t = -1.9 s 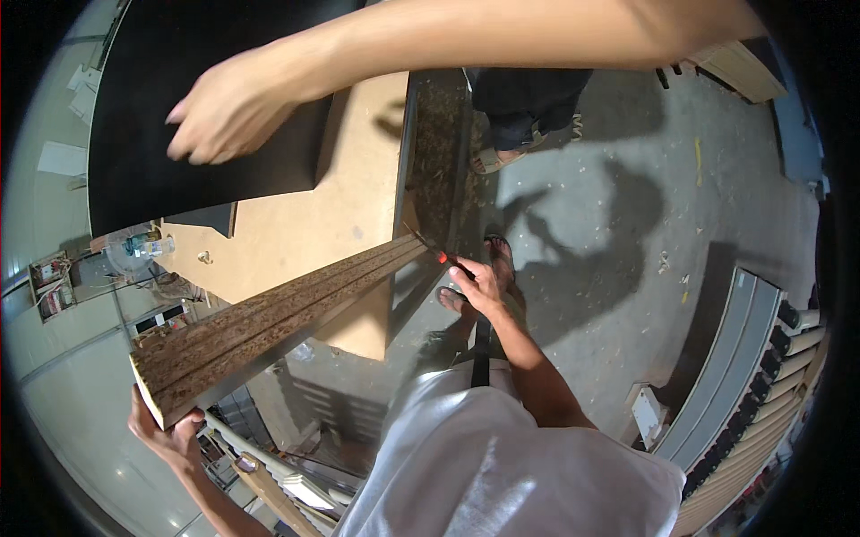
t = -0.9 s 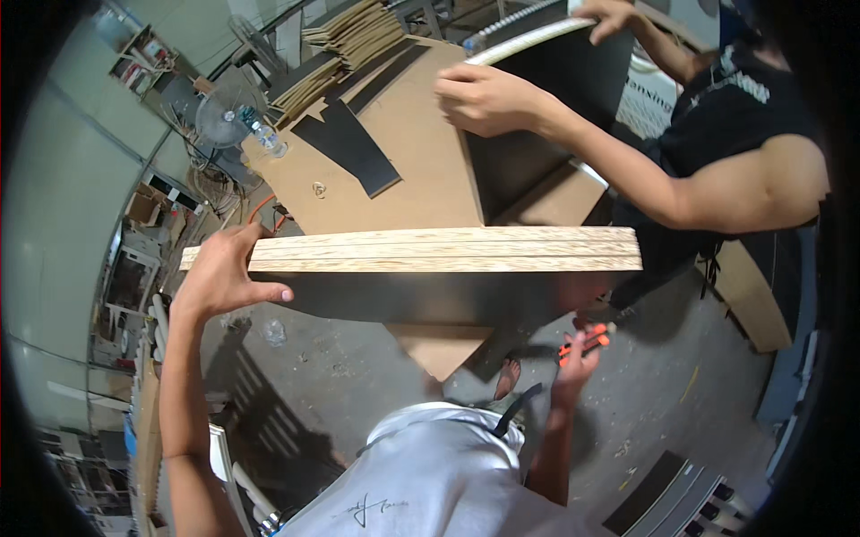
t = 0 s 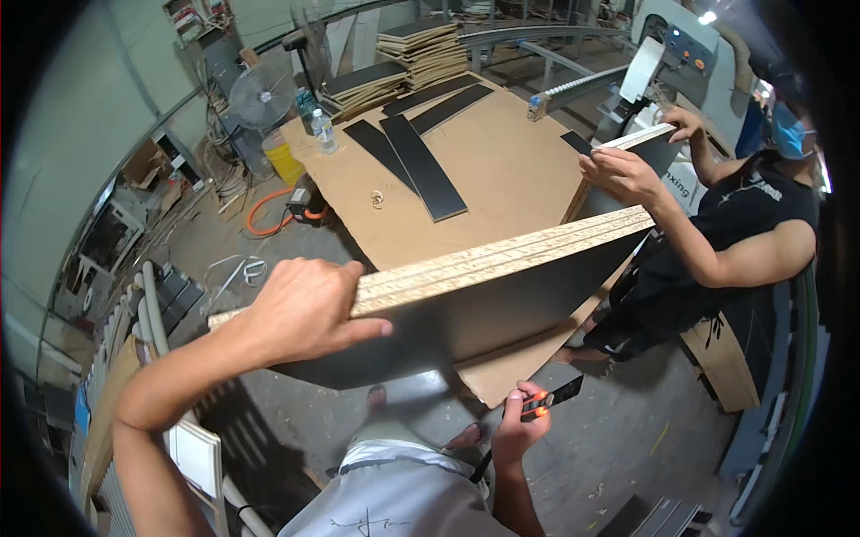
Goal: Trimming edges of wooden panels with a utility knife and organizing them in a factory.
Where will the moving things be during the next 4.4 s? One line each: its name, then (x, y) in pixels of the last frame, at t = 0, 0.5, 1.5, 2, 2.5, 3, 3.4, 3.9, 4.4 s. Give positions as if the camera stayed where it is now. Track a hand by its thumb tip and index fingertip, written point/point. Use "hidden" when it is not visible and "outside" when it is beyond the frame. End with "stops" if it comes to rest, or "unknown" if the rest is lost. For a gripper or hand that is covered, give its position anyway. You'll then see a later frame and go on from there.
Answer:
stack of large black wooden panels: (450, 298) (388, 360) (408, 417) (445, 421) (515, 347) (579, 367) (577, 358) (613, 362) (599, 358)
orange and black utility knife: (543, 403) (349, 487) outside outside outside (684, 436) (582, 452) (550, 423) (547, 422)
left hand: (383, 334)/(341, 297) (431, 358)/(495, 290) (464, 477)/(545, 451) (413, 473)/(484, 443) (493, 472)/(534, 415) (550, 366)/(532, 307) (548, 337)/(559, 273) (611, 367)/(617, 302) (618, 352)/(615, 266)
right hand: (516, 394)/(520, 384) (315, 453)/(385, 444) (323, 476)/(360, 532) outside outside (628, 488)/(663, 413) (590, 446)/(581, 442) (556, 419)/(540, 421) (558, 420)/(538, 414)

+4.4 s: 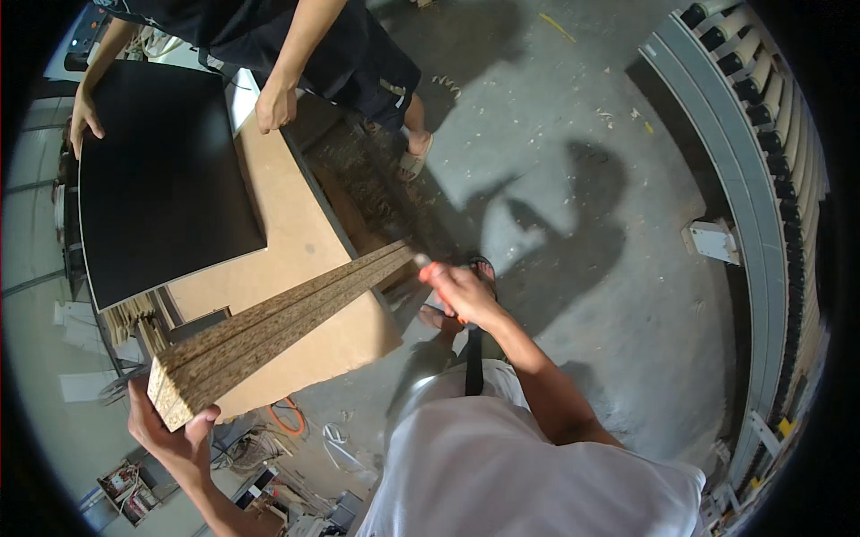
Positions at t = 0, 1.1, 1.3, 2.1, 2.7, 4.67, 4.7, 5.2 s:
stack of large black wooden panels: (275, 329) (275, 355) (276, 357) (280, 326) (212, 308) (169, 343) stops
orange and black utility knife: (437, 279) (438, 268) (431, 263) (428, 228) (537, 286) (326, 370) (320, 371) (281, 357)
pair of narrow black wooden panels: (199, 325) (199, 325) (199, 325) (199, 325) (199, 325) (207, 338) (210, 334) (221, 324)
left hand: (216, 411)/(155, 372) (164, 410)/(141, 392) (158, 411)/(138, 392) (211, 415)/(165, 391) (187, 377)/(165, 403) (226, 359)/(208, 347) (230, 354)/(211, 339) (241, 341)/(218, 309)
right hand: (434, 268)/(426, 284) (431, 271)/(427, 266) (424, 266)/(420, 260) (412, 227)/(417, 233) (526, 269)/(527, 271) (330, 381)/(336, 371) (321, 382)/(327, 372) (283, 369)/(286, 358)

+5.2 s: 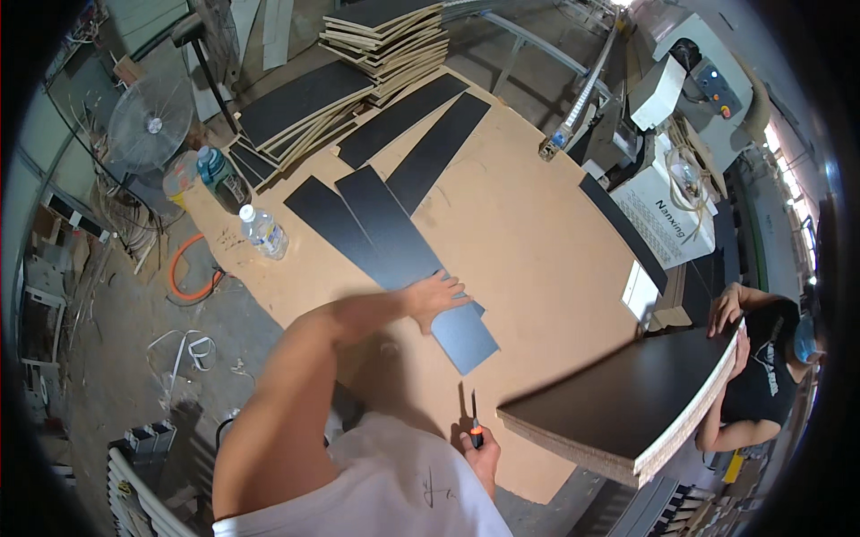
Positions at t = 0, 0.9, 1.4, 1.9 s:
orange and black utility knife: (476, 428) (478, 468) (490, 502) (476, 531)
pair of narrow black wooden panels: (400, 262) (401, 329) (442, 403) (475, 423)
left hand: (423, 333)/(467, 299) (411, 379)/(446, 366) (452, 461)/(463, 445) (483, 472)/(492, 459)
right hand: (464, 437)/(473, 432) (467, 467)/(488, 458) (480, 497)/(495, 494) (482, 529)/(482, 526)

